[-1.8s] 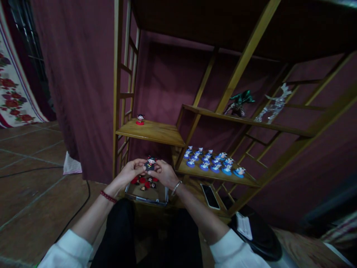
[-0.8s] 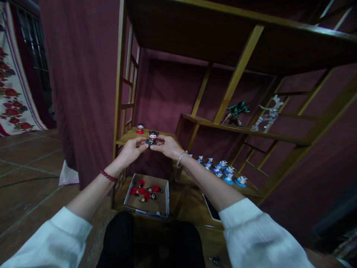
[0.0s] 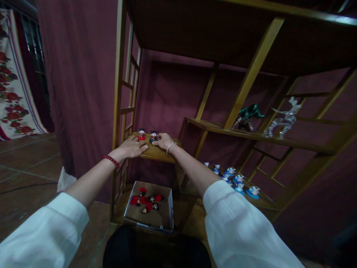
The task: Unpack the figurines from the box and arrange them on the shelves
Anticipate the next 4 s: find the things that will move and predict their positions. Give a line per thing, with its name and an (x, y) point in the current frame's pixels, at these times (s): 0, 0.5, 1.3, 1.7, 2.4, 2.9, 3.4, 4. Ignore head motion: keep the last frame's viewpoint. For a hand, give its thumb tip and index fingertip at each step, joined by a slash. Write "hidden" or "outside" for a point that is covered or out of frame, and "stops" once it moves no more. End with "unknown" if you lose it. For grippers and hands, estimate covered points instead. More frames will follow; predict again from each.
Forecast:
left hand: (149, 146)/(147, 142) (151, 143)/(147, 139) (150, 143)/(146, 140) (149, 144)/(146, 141) (150, 143)/(146, 140) (145, 142)/(142, 140) (145, 145)/(146, 145) (151, 159)/(153, 158)
right hand: (153, 143)/(155, 139) (152, 142)/(154, 139) (151, 141)/(154, 140) (151, 141)/(154, 140) (152, 141)/(154, 140) (154, 142)/(156, 141) (157, 145)/(157, 143) (156, 154)/(153, 151)

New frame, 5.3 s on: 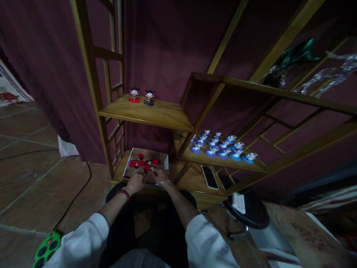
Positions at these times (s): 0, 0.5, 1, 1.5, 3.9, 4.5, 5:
right hand: (154, 174)/(151, 173) (159, 169)/(156, 164) (158, 165)/(156, 161) unknown

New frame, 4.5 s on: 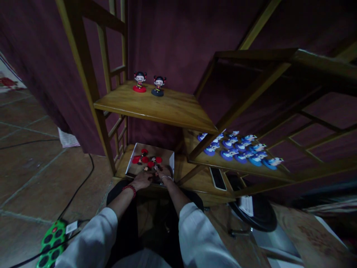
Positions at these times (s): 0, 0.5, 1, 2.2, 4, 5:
left hand: (152, 180)/(154, 180) (151, 179)/(153, 178) (150, 177)/(152, 175) (149, 172)/(152, 170) (150, 175)/(155, 168) (154, 179)/(151, 177)

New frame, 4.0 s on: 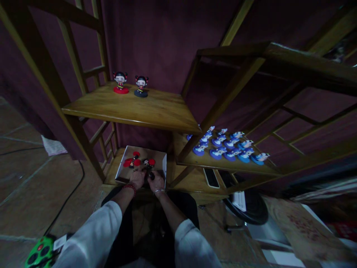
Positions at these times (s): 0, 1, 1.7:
left hand: (142, 179)/(147, 172) (145, 184)/(142, 181) (144, 183)/(143, 179)

